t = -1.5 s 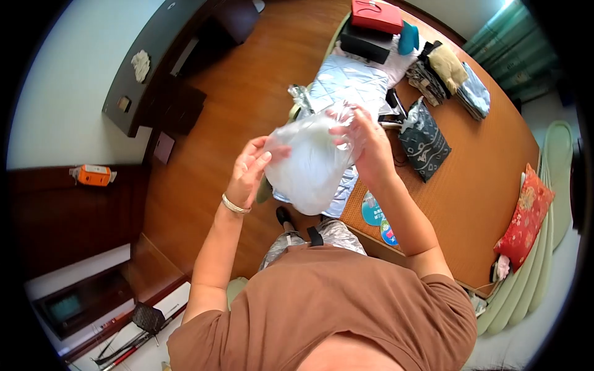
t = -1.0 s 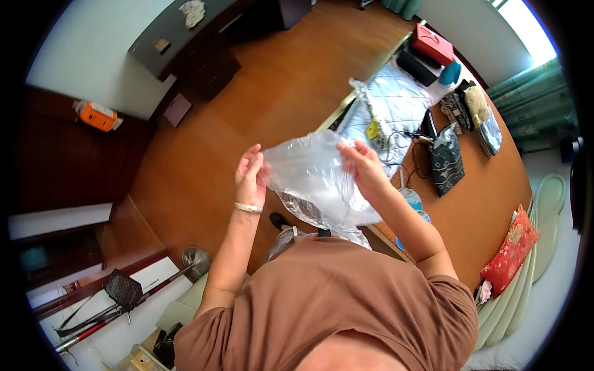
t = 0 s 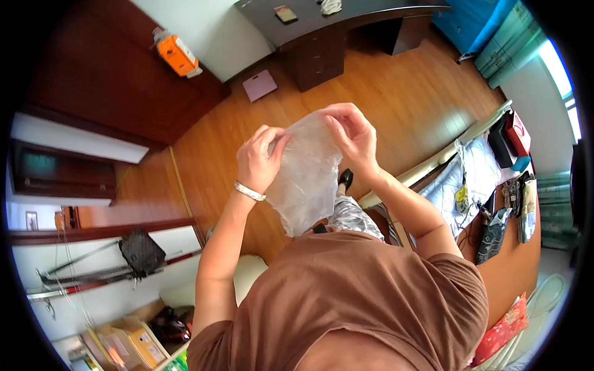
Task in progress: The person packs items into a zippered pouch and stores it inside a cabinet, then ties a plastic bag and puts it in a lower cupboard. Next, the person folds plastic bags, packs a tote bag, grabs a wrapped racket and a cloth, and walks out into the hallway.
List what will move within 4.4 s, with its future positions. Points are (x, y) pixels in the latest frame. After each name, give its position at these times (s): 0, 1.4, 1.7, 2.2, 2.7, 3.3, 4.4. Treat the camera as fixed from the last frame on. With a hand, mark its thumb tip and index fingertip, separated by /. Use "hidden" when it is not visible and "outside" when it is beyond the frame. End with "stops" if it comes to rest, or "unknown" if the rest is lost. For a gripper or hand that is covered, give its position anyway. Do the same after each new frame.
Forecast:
clear plastic bag: (304, 172) (362, 8) (390, 20) (484, 82) (504, 89) (518, 107) (501, 124)
left hand: (292, 138)/(284, 125) outside (429, 30)/(430, 28) (474, 66)/(479, 69) (501, 86)/(514, 89) (521, 109)/(524, 113) (502, 121)/(503, 122)
right hand: (328, 120)/(327, 113) (373, 1)/(352, 10) (395, 13)/(386, 17) (492, 107)/(497, 101) (508, 97)/(507, 88) (517, 102)/(511, 103) (507, 238)/(507, 241)

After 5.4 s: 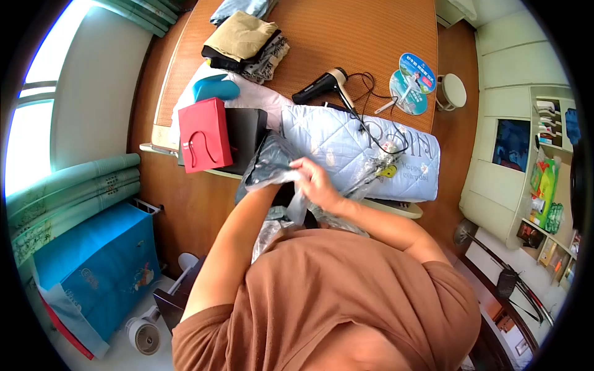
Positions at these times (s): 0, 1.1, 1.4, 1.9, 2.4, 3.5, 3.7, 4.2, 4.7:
dark printed tote bag: (269, 165) (291, 147) (274, 149) (288, 149) (332, 256) (468, 288) (494, 288) (532, 297) (544, 291)
left hand: (296, 169)/(295, 166) (280, 170)/(282, 171) (273, 162)/(274, 159) (276, 193)/(263, 172) (344, 298)/(350, 291) (492, 306)/(495, 305) (512, 304)/(514, 304) (544, 311)/(546, 309) unknown
right hand: (294, 176)/(291, 169) (283, 152)/(289, 144) (278, 166)/(270, 155) (276, 221)/(272, 204) (343, 303)/(370, 299) (489, 310)/(489, 308) (508, 311)/(508, 312) (542, 316)/(541, 316) unknown

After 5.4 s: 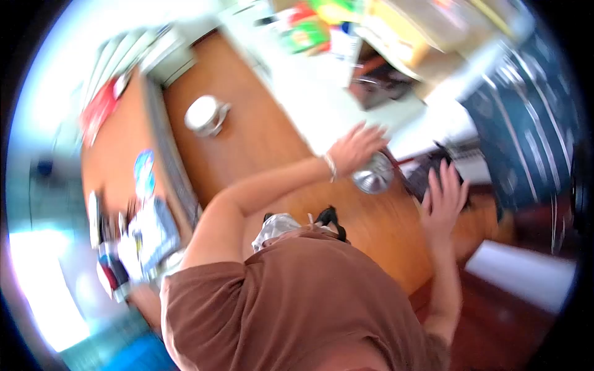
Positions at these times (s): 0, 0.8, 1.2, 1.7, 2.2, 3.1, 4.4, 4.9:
green racket wrapped in a smiley plastic bag: (139, 250) (139, 250) (139, 250) (141, 253) (142, 268) outside outside outside
left hand: (365, 158)/(382, 143) (224, 307)/(225, 305) (201, 334)/(200, 332) (209, 336)/(211, 336) (176, 331)/(179, 330) outside outside outside
right hand: (430, 196)/(433, 175) (200, 221)/(201, 221) (178, 276)/(183, 276) (143, 267)/(133, 258) (140, 283)/(140, 279) outside outside outside

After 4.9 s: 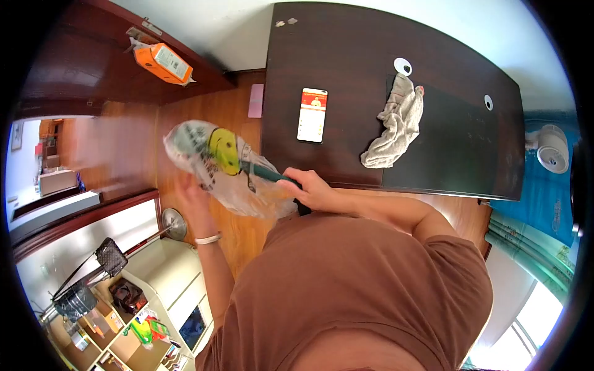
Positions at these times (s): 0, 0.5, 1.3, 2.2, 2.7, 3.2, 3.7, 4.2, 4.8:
green racket wrapped in a smiley plastic bag: (237, 162) (231, 181) (200, 224) (127, 232) (169, 246) (135, 219) (74, 172) (89, 193) (66, 176)
beige cloth: (396, 123) (396, 123) (390, 132) (220, 168) (143, 120) (115, 126) (119, 113) (82, 127) (96, 119)
left hand: (198, 181)/(190, 170) (201, 164)/(211, 157) (187, 209)/(192, 205) (134, 221)/(134, 221) (171, 238)/(177, 242) (137, 217)/(151, 224) (78, 168)/(84, 171) (95, 189)/(98, 194) (69, 175)/(70, 178)
right hand: (281, 183)/(285, 184) (272, 205)/(275, 199) (387, 140)/(384, 126) (211, 155)/(208, 159) (133, 112)/(134, 116) (107, 121)/(110, 122) (111, 112)/(114, 113) (77, 123)/(80, 122) (91, 114)/(94, 115)

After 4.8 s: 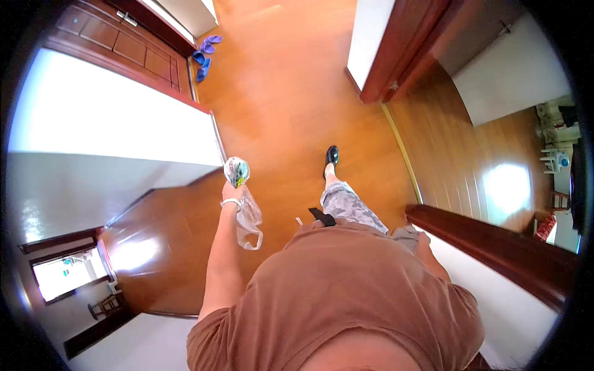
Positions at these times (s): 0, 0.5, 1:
green racket wrapped in a smiley plastic bag: (240, 190) (236, 173) (233, 40)
beige cloth: (405, 237) (362, 79) (327, 3)
left hand: (246, 188)/(239, 186) (247, 165)/(241, 172) (240, 35)/(234, 39)
right hand: (419, 232)/(415, 235) (372, 66)/(368, 69) outside

